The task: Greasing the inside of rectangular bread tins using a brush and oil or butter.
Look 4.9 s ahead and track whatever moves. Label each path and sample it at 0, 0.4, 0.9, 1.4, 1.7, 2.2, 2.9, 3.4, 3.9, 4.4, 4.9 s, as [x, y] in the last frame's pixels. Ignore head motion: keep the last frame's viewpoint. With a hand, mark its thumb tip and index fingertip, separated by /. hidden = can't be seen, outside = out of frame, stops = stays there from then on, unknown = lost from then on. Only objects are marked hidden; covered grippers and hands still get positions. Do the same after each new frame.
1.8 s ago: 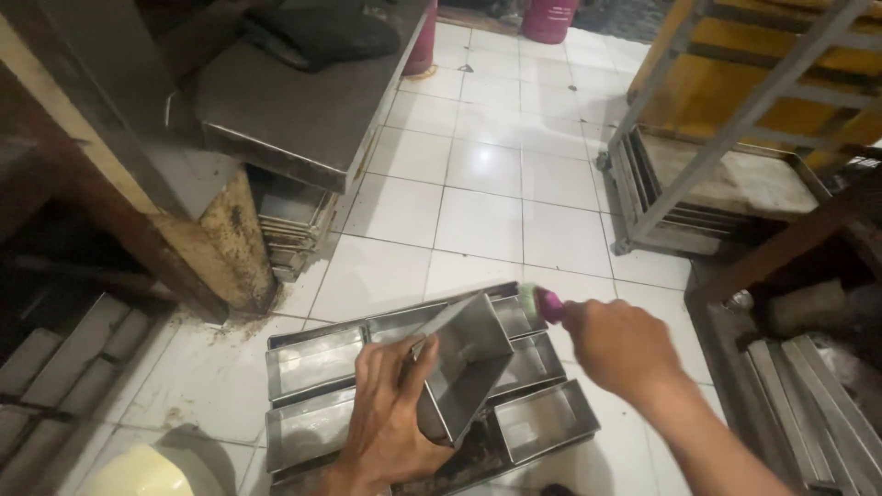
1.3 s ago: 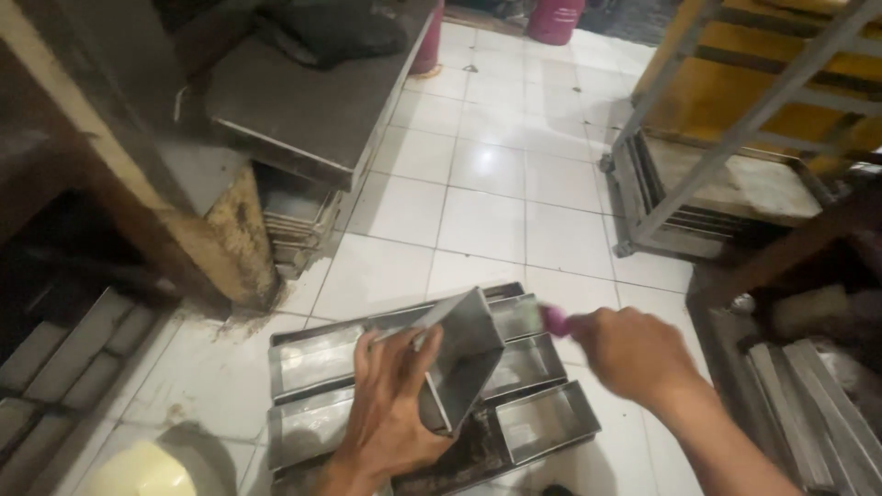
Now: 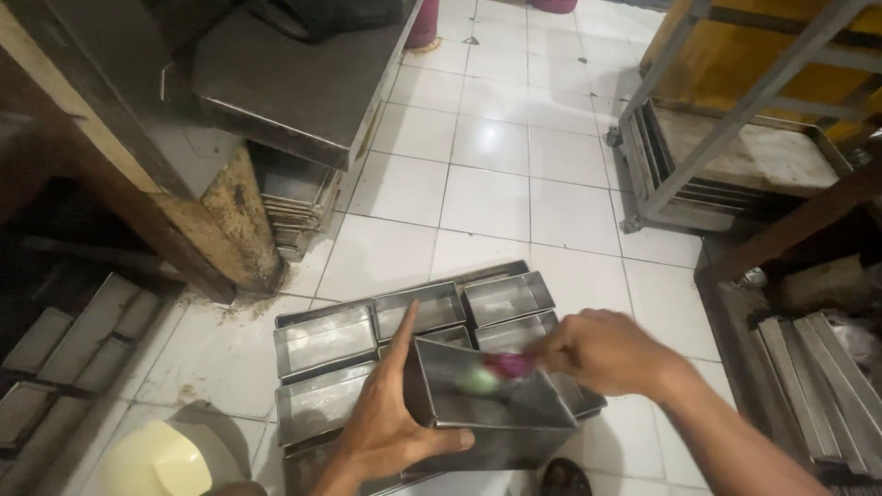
pastry brush with purple handle: [511, 366] [547, 368] [492, 399] [468, 415] [481, 417] [485, 426] [539, 404] [536, 407] [480, 441] [533, 323] [583, 285]
rectangular metal bread tin: [485, 406] [500, 411] [519, 454] [513, 456] [516, 456] [505, 429] [479, 384] [482, 381] [484, 368] [492, 386] [468, 406]
left hand: [475, 443]/[413, 303] [472, 444]/[416, 302] [440, 446]/[447, 319] [442, 449]/[457, 328] [446, 457]/[458, 323] outside/[441, 345] [440, 444]/[446, 450] [452, 437]/[465, 458] [470, 446]/[464, 421] [472, 453]/[455, 360] [451, 451]/[450, 355]
right hand: [543, 359]/[528, 362] [572, 354]/[561, 365] [553, 395]/[543, 403] [518, 409]/[493, 405] [525, 409]/[497, 410] [535, 425]/[507, 420] [579, 413]/[552, 405] [580, 433]/[549, 418] [549, 464]/[567, 473] [563, 338]/[542, 323] [628, 317]/[613, 294]

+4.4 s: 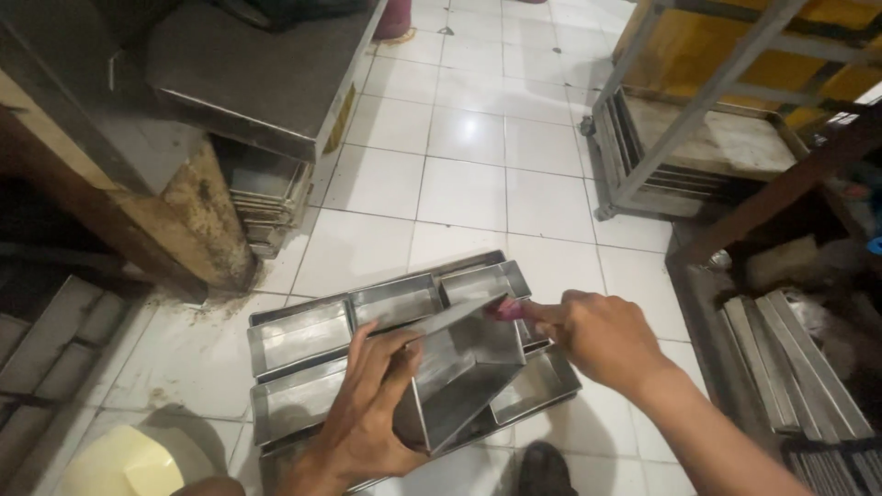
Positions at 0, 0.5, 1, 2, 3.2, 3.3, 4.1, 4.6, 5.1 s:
pastry brush with purple handle: [511, 310] [557, 270] [565, 270] [614, 267] [482, 269] [467, 266] [481, 307] [482, 315] [522, 272]
rectangular metal bread tin: [462, 372] [451, 394] [447, 403] [461, 411] stops
rectangular metal bread tin: [535, 386] [535, 386] [535, 386] [577, 369] [461, 290] [438, 285] [448, 287] [416, 271] [417, 288]
left hand: [452, 440]/[429, 348] [436, 440]/[432, 345] [414, 456]/[387, 385] [528, 420]/[511, 349] [446, 364]/[382, 293] [446, 366]/[380, 291] [466, 385]/[452, 334] [474, 382]/[436, 305] [471, 380]/[442, 297]
right hand: [541, 324]/[520, 309] [601, 301]/[587, 278] [604, 306]/[585, 277] [650, 301]/[627, 278] [517, 291]/[485, 289] [493, 287]/[483, 281] [500, 307]/[506, 334] [510, 319]/[497, 333] [545, 279]/[541, 292]

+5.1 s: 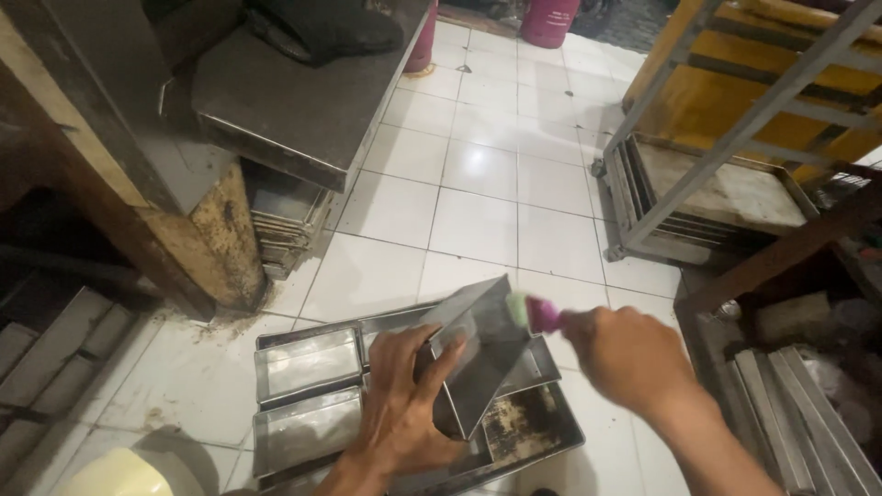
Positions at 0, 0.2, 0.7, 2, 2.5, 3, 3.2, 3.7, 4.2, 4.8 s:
pastry brush with purple handle: [542, 316] [522, 334] [482, 366] [558, 408] [507, 428] [543, 452] [486, 429] [543, 435] [495, 426] [553, 393]
rectangular metal bread tin: [475, 351] [483, 359] [483, 366] [502, 382] [508, 386] [509, 417] [540, 468] [547, 479] [562, 480] [529, 435]
left hand: [485, 422]/[465, 338] [477, 422]/[469, 345] [488, 432]/[461, 352] [474, 446]/[489, 440] [477, 450]/[488, 422] [480, 485]/[451, 331] [472, 493]/[451, 323] [466, 489]/[466, 340] [484, 483]/[466, 332] [490, 447]/[412, 312]
right hand: [566, 325]/[560, 336] [550, 340]/[540, 354] [535, 378]/[513, 387] [603, 421]/[568, 412] [545, 454]/[528, 446] [591, 459]/[553, 452] [541, 445]/[529, 447] [588, 453]/[586, 465] [539, 430]/[524, 427] [573, 392]/[562, 388]

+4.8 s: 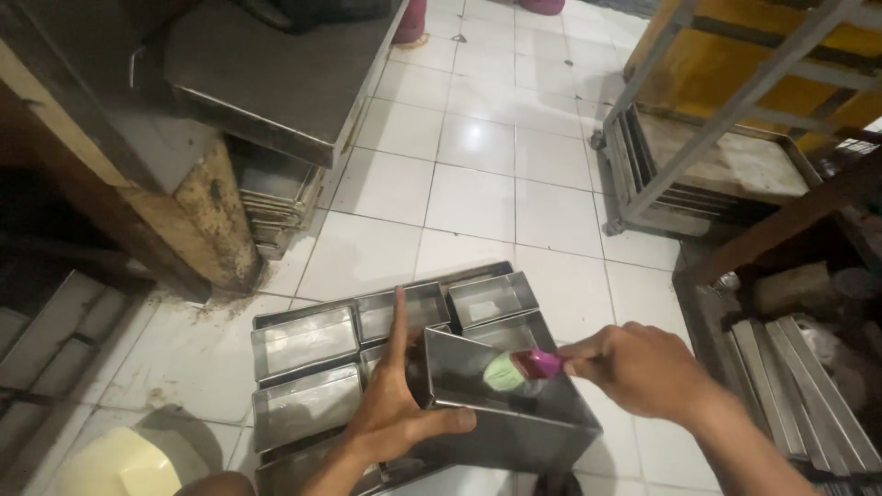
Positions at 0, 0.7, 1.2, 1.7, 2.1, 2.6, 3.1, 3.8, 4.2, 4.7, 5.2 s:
pastry brush with purple handle: [539, 365] [508, 380] [507, 349] [524, 355] [640, 281] [666, 275] [639, 274] [696, 262] [764, 267] [790, 249] [588, 281]
rectangular metal bread tin: [503, 402] [500, 404] [518, 408] [543, 409] [545, 392] [534, 397] stops
rectangular metal bread tin: [510, 335] [510, 335] [510, 335] [510, 335] [510, 335] [510, 335] [510, 335] [554, 298] [627, 381] [642, 317] [515, 307]
left hand: [474, 419]/[395, 290] [490, 439]/[405, 299] [510, 449]/[430, 300] [533, 456]/[464, 309] [539, 430]/[513, 332] [513, 445]/[497, 371] [488, 381]/[449, 368] [555, 308]/[519, 254] [591, 357]/[625, 369] [624, 332]/[546, 307] [470, 379]/[450, 298]
right hand: [559, 363]/[548, 360] [543, 379]/[539, 388] [546, 359]/[555, 371] [561, 364]/[549, 363] [682, 312]/[668, 290] [708, 316]/[699, 288] [681, 311]/[672, 290] [734, 300]/[725, 279] [801, 317]/[789, 293] [824, 302]/[814, 273] [634, 306]/[616, 307]

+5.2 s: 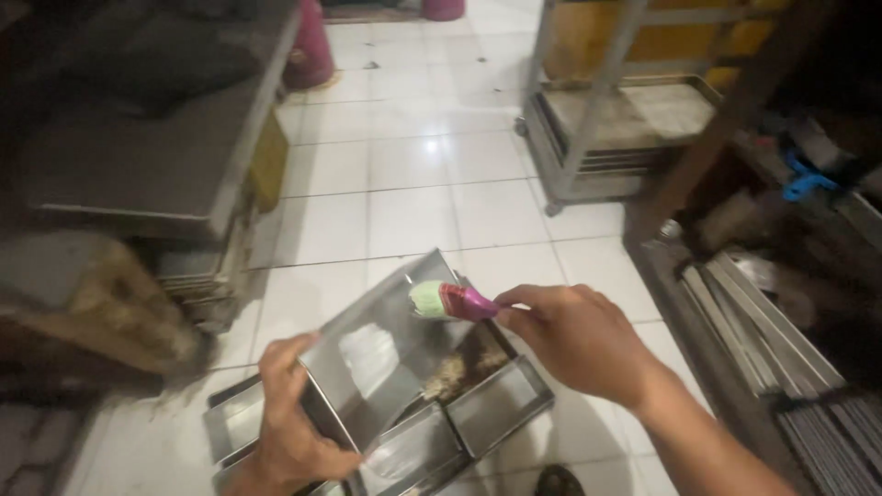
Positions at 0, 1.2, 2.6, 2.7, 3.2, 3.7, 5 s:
pastry brush with purple handle: [466, 302] [402, 352] [421, 345] [430, 339] [428, 306] [455, 364] [394, 451]
rectangular metal bread tin: [386, 351] [361, 376] [369, 372] [363, 371] [366, 372] [375, 378] [370, 385]
left hand: [377, 426]/[305, 363] [386, 451]/[340, 411] [389, 445]/[349, 373] [386, 440]/[349, 372] [381, 447]/[341, 372] [388, 478]/[364, 446] [379, 472]/[354, 417]
right hand: [512, 317]/[500, 320] [421, 360]/[437, 374] [456, 347]/[454, 364] [471, 339]/[465, 351] [456, 322]/[450, 308] [478, 360]/[467, 363] [444, 456]/[457, 468]

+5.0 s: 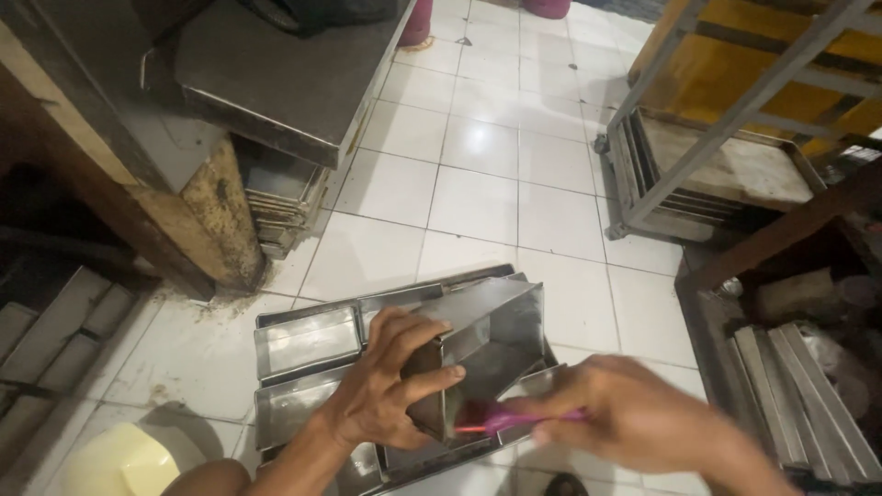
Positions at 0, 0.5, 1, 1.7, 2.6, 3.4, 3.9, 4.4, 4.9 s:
pastry brush with purple handle: [489, 419] [530, 320] [514, 334] [505, 357] [476, 382] [508, 360] [498, 395] [535, 385] [499, 428]
rectangular metal bread tin: [482, 351] [470, 339] [481, 384] [490, 395] [504, 437] [483, 442] [504, 441] [491, 389] [490, 375]
left hand: [459, 435]/[463, 377] [471, 418]/[448, 330] [465, 413]/[417, 290] [475, 421]/[429, 301] [432, 426]/[450, 305] [429, 423]/[464, 330] [442, 450]/[461, 310] [460, 463]/[461, 415] [463, 454]/[457, 442]
right hand: [541, 437]/[551, 452] [560, 330]/[553, 323] [539, 343]/[524, 333] [538, 356]/[535, 361] [522, 391]/[507, 389] [559, 382]/[536, 369] [543, 413]/[518, 395] [568, 397]/[559, 408] [552, 447]/[520, 435]

